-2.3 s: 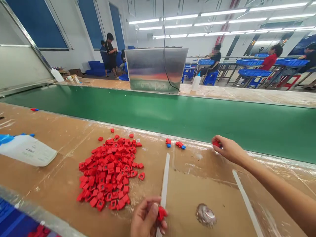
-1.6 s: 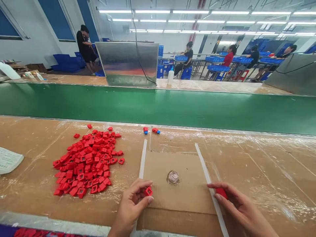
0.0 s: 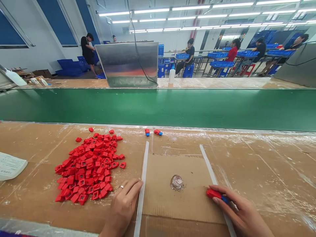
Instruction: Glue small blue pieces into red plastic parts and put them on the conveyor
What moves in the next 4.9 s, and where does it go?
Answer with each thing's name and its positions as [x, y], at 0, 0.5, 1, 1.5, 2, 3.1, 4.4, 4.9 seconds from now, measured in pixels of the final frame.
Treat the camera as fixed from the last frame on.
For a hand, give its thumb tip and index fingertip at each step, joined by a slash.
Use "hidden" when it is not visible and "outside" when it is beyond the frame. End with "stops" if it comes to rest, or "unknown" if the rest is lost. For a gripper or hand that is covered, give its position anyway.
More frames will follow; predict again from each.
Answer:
red and blue plastic assembly: [216, 195] [214, 192] [191, 183] [189, 183] [188, 181] [173, 209] hidden [179, 216]
red square plastic part: [148, 191] [143, 188] [163, 204] [163, 206] [162, 208] [164, 211] hidden [171, 215]
left hand: [138, 189]/[146, 183] [146, 194]/[148, 182] [164, 210]/[163, 197] [164, 210]/[164, 197] [163, 213]/[163, 198] [166, 217]/[168, 202] outside/[175, 230] [176, 229]/[176, 217]
right hand: [216, 198]/[209, 190] [216, 194]/[211, 188] [192, 186]/[188, 181] [190, 186]/[186, 181] [190, 186]/[186, 177] [176, 214]/[170, 202] unknown

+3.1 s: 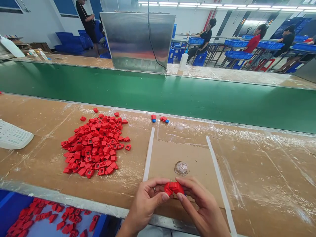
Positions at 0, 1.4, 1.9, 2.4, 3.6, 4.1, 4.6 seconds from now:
red and blue plastic assembly: [177, 188] hidden [181, 195] [179, 197] hidden hidden hidden
red square plastic part: [168, 190] hidden [173, 194] [172, 196] hidden hidden hidden
red square plastic part: [128, 147] [128, 147] [128, 147] [128, 147] [128, 147] [127, 149] [146, 168]
left hand: [170, 194]/[171, 182] [180, 215]/[175, 206] [179, 205]/[176, 195] [185, 208]/[172, 206] [160, 180]/[159, 169] [128, 150]/[133, 147] [156, 172]/[155, 166]

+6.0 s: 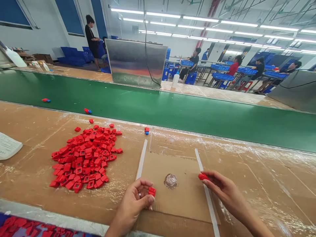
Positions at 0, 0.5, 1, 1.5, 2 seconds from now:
red and blue plastic assembly: [203, 177] [187, 178] [180, 178] [182, 181] [167, 201]
red square plastic part: [152, 192] [151, 188] [153, 192] [156, 199] [158, 203]
left hand: [155, 196]/[153, 185] [154, 191]/[152, 180] [157, 198]/[154, 188] [159, 206]/[157, 194] [160, 211]/[160, 197]
right hand: [203, 178]/[199, 175] [188, 180]/[184, 176] [182, 181]/[177, 175] [183, 184]/[179, 177] [169, 204]/[165, 193]

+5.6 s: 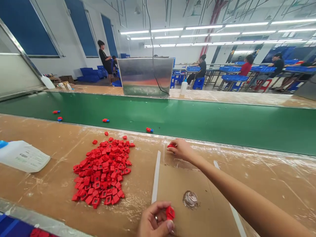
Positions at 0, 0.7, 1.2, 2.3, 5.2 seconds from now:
red and blue plastic assembly: [171, 146] [205, 203] [200, 207] [180, 230] hidden
red square plastic part: [170, 213] [172, 218] [173, 219] [174, 225] hidden
left hand: [173, 223]/[170, 207] [176, 226]/[173, 210] [176, 228]/[174, 212] [178, 235]/[177, 216] [132, 164]/[126, 165]
right hand: [167, 148]/[170, 149] [212, 202]/[204, 191] [207, 205]/[200, 199] [187, 230]/[181, 216] [251, 156]/[249, 155]

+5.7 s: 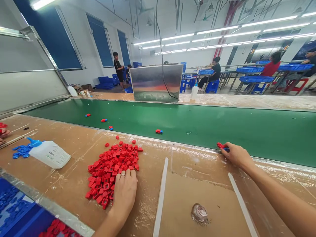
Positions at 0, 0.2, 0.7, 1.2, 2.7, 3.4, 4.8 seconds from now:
red and blue plastic assembly: [223, 147] [230, 164] [234, 174] [227, 208] outside outside hidden
red square plastic part: hidden hidden [161, 209] [183, 225] outside outside hidden
left hand: [133, 179]/[134, 176] [138, 188]/[142, 186] [165, 214]/[165, 204] [186, 233]/[185, 211] outside/[192, 235] outside [139, 182]/[141, 187]
right hand: [221, 149]/[224, 150] [233, 165]/[232, 166] [230, 167]/[230, 166] [226, 204]/[219, 196] outside/[193, 236] outside unknown

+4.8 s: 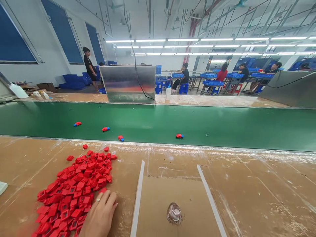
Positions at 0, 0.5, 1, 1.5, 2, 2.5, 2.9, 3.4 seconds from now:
red and blue plastic assembly: [180, 136] [180, 137] [188, 147] outside outside outside outside outside

